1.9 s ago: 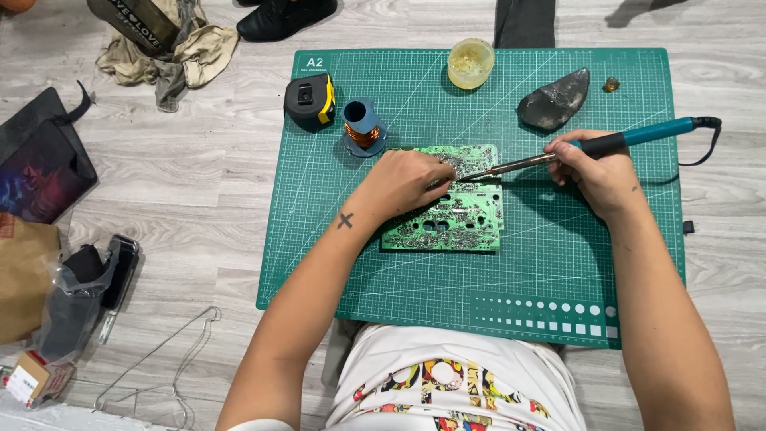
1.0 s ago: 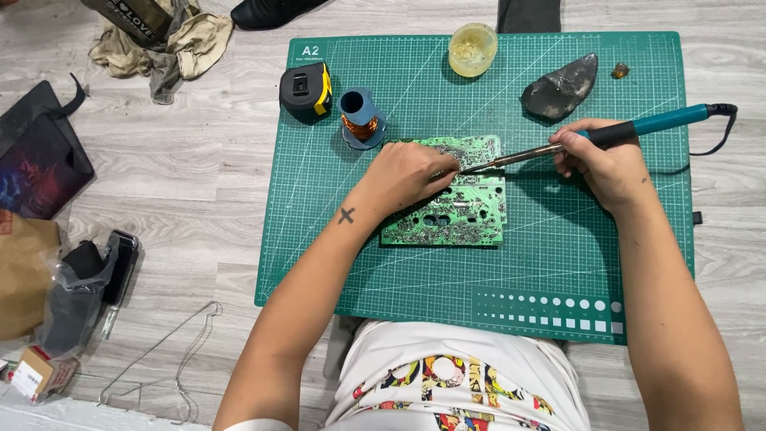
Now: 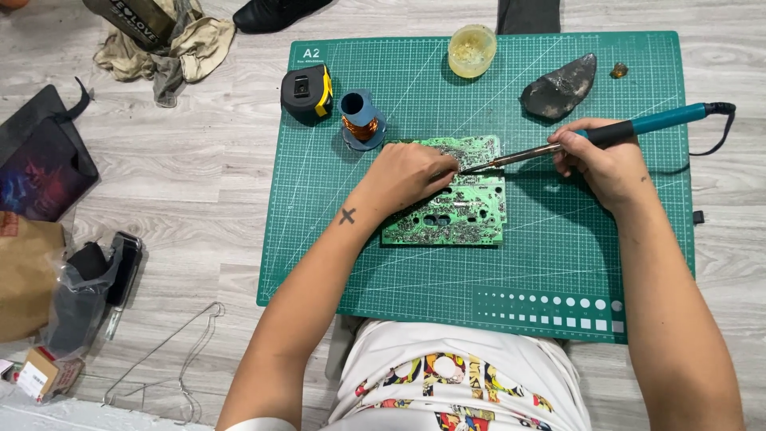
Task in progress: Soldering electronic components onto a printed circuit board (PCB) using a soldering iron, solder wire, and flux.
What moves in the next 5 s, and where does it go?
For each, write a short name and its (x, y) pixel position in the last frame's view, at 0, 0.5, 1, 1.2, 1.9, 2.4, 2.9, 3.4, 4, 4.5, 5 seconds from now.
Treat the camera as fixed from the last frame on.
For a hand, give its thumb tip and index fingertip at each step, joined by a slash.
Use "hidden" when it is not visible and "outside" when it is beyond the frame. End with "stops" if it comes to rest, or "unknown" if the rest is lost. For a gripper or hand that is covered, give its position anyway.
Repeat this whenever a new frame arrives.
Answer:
small coil of solder wire: (439, 175) (438, 166) (439, 165) (439, 165) (438, 165) (438, 166) (438, 167) (438, 167) (438, 167) (439, 169) (434, 159)
left hand: (449, 172)/(448, 169) (445, 160)/(444, 156) (449, 159)/(445, 157) (449, 159)/(447, 156) (446, 160)/(449, 154) (447, 160)/(448, 158) (447, 161)/(449, 157) (448, 160)/(449, 156) (448, 160)/(448, 156) (451, 162)/(449, 157) (451, 150)/(454, 144)
right hand: (561, 137)/(557, 138) (563, 134)/(560, 135) (563, 134)/(560, 135) (562, 134)/(559, 134) (564, 135)/(558, 135) (564, 134)/(559, 134) (565, 133)/(561, 134) (565, 135)/(561, 134) (565, 134)/(562, 135) (567, 134)/(561, 134) (568, 128)/(564, 118)

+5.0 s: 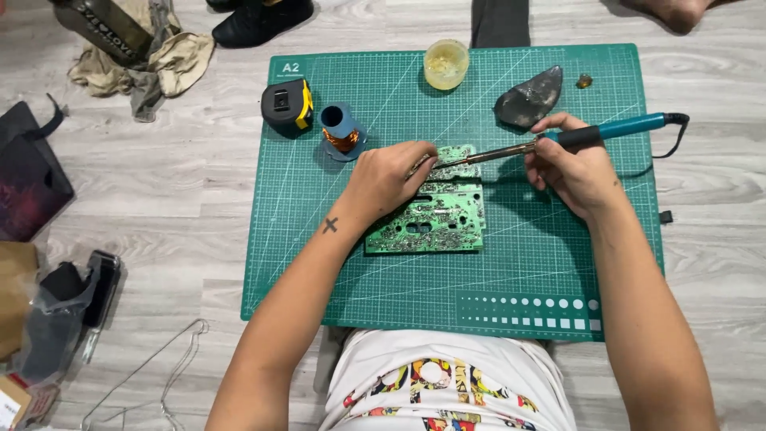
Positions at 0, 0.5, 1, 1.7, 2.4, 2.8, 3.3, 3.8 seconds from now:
teal-handled soldering iron: (560, 141) (528, 154) stops
small coil of solder wire: (415, 168) (414, 171) (435, 185) (426, 176) (433, 182) (431, 184) (426, 191) (426, 183)
left hand: (431, 158)/(434, 153) (434, 155)/(437, 152) (446, 173)/(453, 171) (435, 174)/(440, 176) (441, 180)/(448, 178) (438, 186)/(444, 187) (433, 200)/(438, 204) (429, 196)/(432, 199)
right hand: (540, 137)/(536, 128) (511, 166)/(509, 187) (469, 187)/(461, 178) (460, 175)/(456, 173) (455, 182)/(453, 178) (462, 179)/(454, 179) (452, 199)/(449, 193) (455, 193)/(457, 185)

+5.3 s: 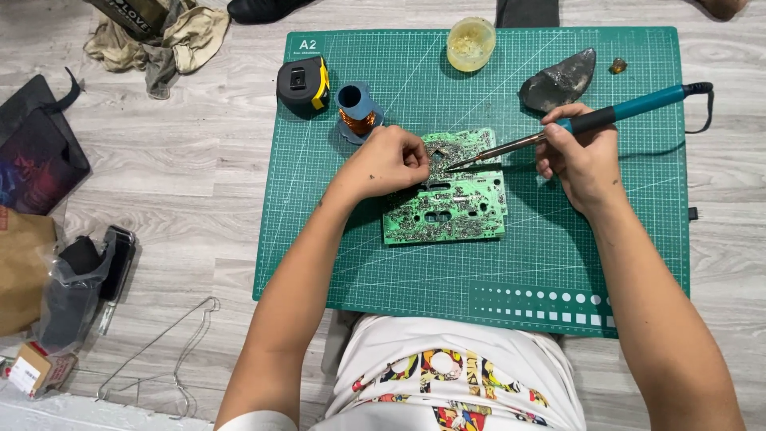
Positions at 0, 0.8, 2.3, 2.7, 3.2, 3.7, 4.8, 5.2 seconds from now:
teal-handled soldering iron: (572, 126) (566, 125) (529, 132) (529, 137) (530, 138) (599, 110) (606, 123) (593, 150)
small coil of solder wire: (419, 162) (418, 155) (433, 170) (420, 153) (413, 152) (416, 155) stops
left hand: (427, 170)/(418, 176) (431, 166)/(421, 170) (443, 183)/(446, 184) (431, 165)/(430, 166) (422, 162)/(422, 163) (424, 167)/(423, 167) (424, 176)/(424, 173) (424, 170)/(424, 167)
right hand: (548, 124)/(548, 122) (537, 128)/(537, 119) (463, 174)/(458, 176) (551, 149)/(545, 123) (545, 147)/(541, 124) (600, 115)/(641, 89) (586, 117)/(599, 113) (569, 146)/(584, 135)

